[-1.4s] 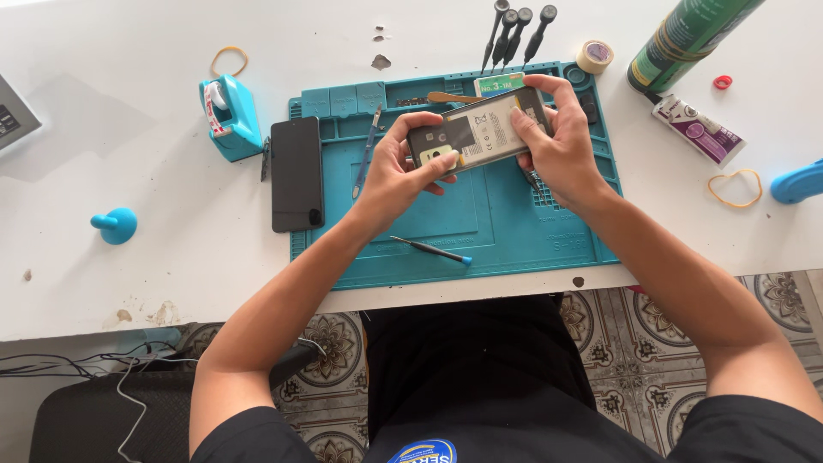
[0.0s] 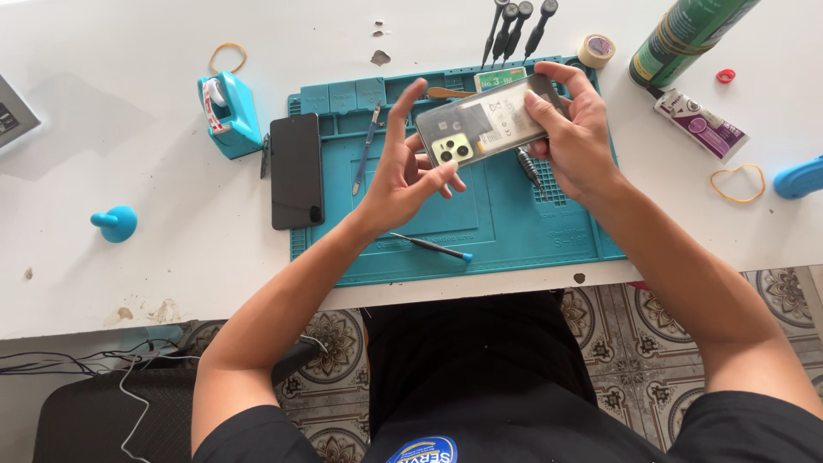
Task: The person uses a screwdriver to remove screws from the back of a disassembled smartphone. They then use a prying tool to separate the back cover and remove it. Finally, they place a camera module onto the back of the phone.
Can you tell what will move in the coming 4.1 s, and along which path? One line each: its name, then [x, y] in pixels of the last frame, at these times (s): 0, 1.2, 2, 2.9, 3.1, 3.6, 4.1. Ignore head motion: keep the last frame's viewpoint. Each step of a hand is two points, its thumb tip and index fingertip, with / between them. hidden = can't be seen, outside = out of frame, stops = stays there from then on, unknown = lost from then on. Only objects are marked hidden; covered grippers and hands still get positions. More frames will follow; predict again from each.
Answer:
smartphone with exposed battery and camera: [490, 123] [477, 129] [469, 135] [474, 153] [478, 162] [469, 177] [466, 190]
left hand: [448, 168]/[416, 83] [410, 117]/[418, 93] [400, 114]/[423, 109] [417, 121]/[437, 123] [425, 127]/[444, 129] [405, 113]/[431, 138] [447, 238]/[445, 162]
right hand: [529, 97]/[534, 69] [530, 90]/[521, 80] [531, 93]/[504, 110] [478, 197]/[479, 118] [482, 204]/[481, 130] [477, 216]/[467, 144] [478, 231]/[459, 161]

